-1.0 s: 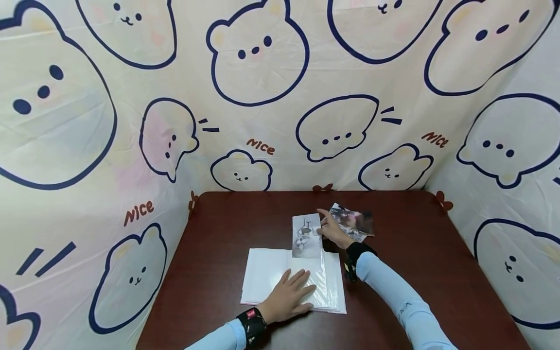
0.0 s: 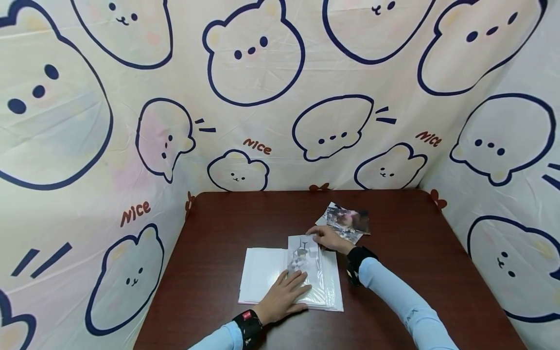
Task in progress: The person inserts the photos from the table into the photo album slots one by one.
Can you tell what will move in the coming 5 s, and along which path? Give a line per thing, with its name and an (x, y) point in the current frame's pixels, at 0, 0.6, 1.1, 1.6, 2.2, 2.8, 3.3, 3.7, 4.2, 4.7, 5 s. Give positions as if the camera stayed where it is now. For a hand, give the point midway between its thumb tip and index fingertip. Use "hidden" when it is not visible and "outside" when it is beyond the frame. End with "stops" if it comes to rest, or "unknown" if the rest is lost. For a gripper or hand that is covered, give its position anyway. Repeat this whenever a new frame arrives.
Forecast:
pale photo with small dark figure: (304, 260) (304, 267) (305, 270) (305, 273) (302, 271) hidden hidden hidden hidden hidden hidden
left hand: (318, 296) (319, 297) (319, 296) (319, 296) (307, 264) (263, 248) (278, 257) (307, 273) (315, 287) stops
right hand: (320, 236) (320, 242) (320, 247) (321, 248) (316, 242) (287, 281) (312, 250) (359, 224) (374, 228) (376, 229) (375, 224)

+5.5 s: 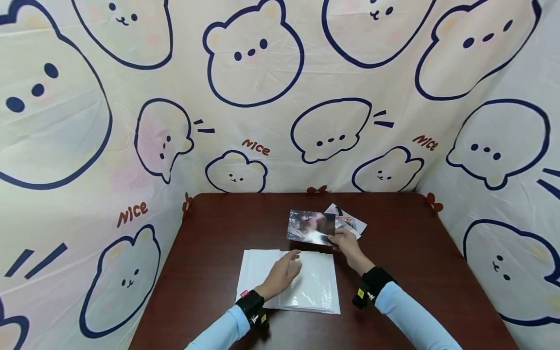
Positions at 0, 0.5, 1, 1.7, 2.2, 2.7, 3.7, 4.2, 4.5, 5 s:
dark photo with pink center: (312, 227) (291, 235) (293, 250) (302, 231) (298, 227) (297, 226) (307, 226) (301, 231) (309, 225) (304, 232)
left hand: (310, 259) (298, 251) (291, 257) (302, 262) (313, 270) stops
right hand: (340, 233) (319, 250) (318, 249) (324, 234) (319, 233) (319, 232) (327, 236) (322, 240) (326, 235) (325, 240)

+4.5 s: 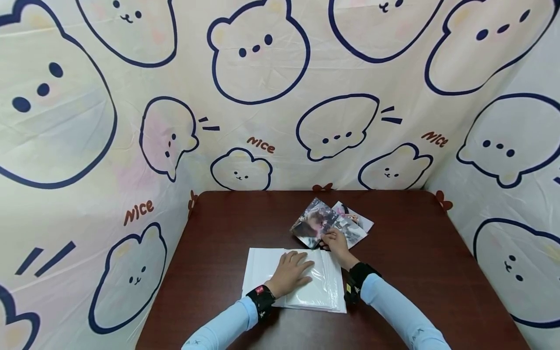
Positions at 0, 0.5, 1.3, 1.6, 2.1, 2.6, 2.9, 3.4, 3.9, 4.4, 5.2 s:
dark photo with pink center: (314, 224) (309, 231) (311, 234) (307, 239) (307, 240) (307, 254) (307, 266) (308, 275) (309, 271) hidden hidden
left hand: (321, 270) (321, 270) (322, 269) (322, 270) (324, 283) (323, 299) (324, 299) (325, 298) (328, 291) (284, 243) (290, 264)
right hand: (332, 234) (330, 239) (333, 236) (329, 237) (325, 222) (325, 233) (324, 242) (327, 249) (325, 234) (298, 258) (333, 234)

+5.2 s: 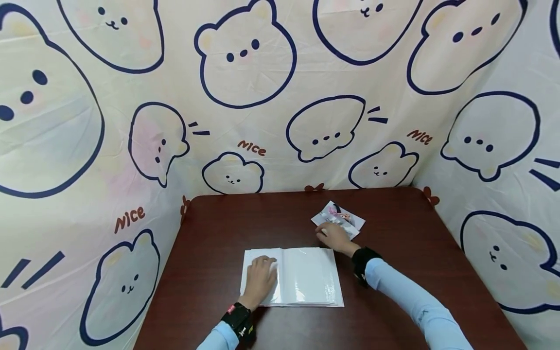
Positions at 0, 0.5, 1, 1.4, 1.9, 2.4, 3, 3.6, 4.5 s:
gray photo with pink corner: (337, 225) (335, 226) (334, 227) (334, 225) (333, 220) (311, 242) (298, 234) (298, 231) (297, 222)
left hand: (284, 264) (311, 283) unknown
right hand: (325, 233) (354, 227) (354, 228) (355, 228) (354, 214) (326, 228) (319, 223) (318, 239) (319, 232)

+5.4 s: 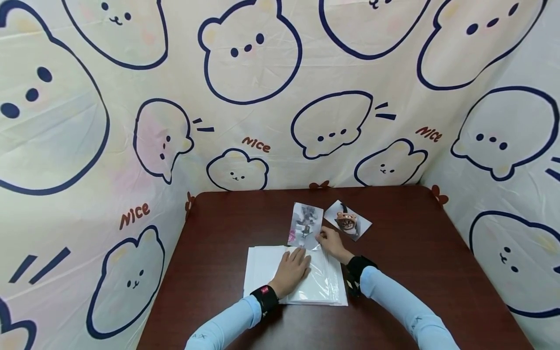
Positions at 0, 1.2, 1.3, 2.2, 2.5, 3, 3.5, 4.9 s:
gray photo with pink corner: (305, 226) (307, 230) (308, 231) (307, 247) (307, 254) (307, 263) (307, 267) hidden
left hand: (319, 262) (319, 262) (319, 263) (325, 294) stops
right hand: (328, 237) (326, 233) (326, 224) (322, 227) (320, 233) (321, 240) (321, 241) (289, 276)

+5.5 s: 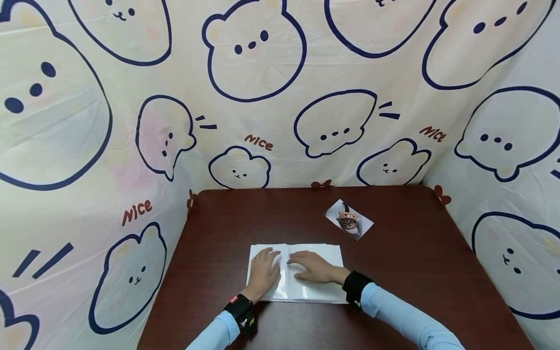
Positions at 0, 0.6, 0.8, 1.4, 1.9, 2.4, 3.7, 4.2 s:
photo of cat in orange hat: (349, 220) (348, 220) (348, 220) (345, 220) (342, 216) (316, 227) (295, 240) (312, 216)
left hand: (288, 258) (318, 279) (318, 280) (319, 280) (318, 279) (287, 245) (295, 235) (312, 252)
right hand: (301, 269) (359, 222) (367, 222) (366, 220) (366, 215) (340, 221) (312, 241) (329, 231)

